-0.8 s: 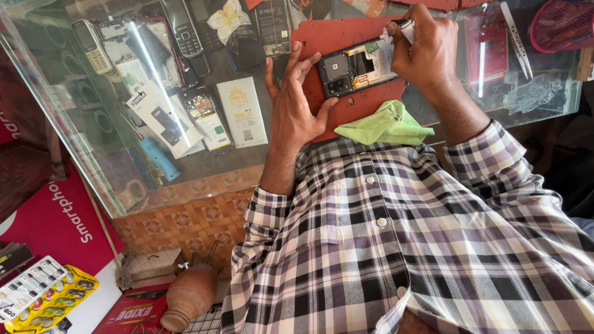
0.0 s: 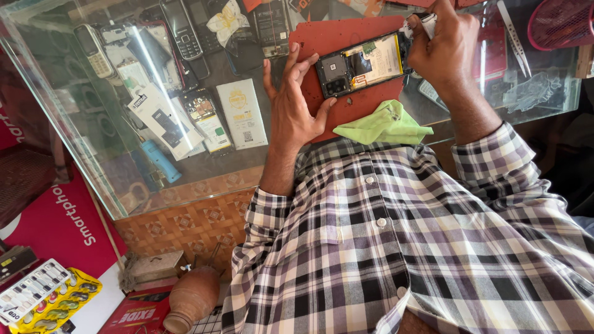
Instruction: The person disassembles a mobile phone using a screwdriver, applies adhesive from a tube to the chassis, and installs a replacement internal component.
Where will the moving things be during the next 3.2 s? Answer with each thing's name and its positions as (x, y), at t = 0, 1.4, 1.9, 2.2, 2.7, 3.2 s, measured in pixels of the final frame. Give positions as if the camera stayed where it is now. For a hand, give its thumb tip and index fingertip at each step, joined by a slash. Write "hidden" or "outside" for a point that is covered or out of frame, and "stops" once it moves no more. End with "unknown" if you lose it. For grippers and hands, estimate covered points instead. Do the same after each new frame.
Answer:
white and black adhesive tube: (425, 25) outside (352, 119) (257, 120) (273, 101) (326, 134)
left hand: (335, 96)/(306, 61) (323, 97)/(303, 68) (359, 121)/(357, 106) (269, 109)/(268, 100) (279, 99)/(270, 100) (345, 131)/(348, 131)
right hand: (418, 21)/(425, 16) outside (378, 112)/(363, 99) (431, 74)/(424, 69) (381, 110)/(379, 102) (366, 138)/(350, 129)

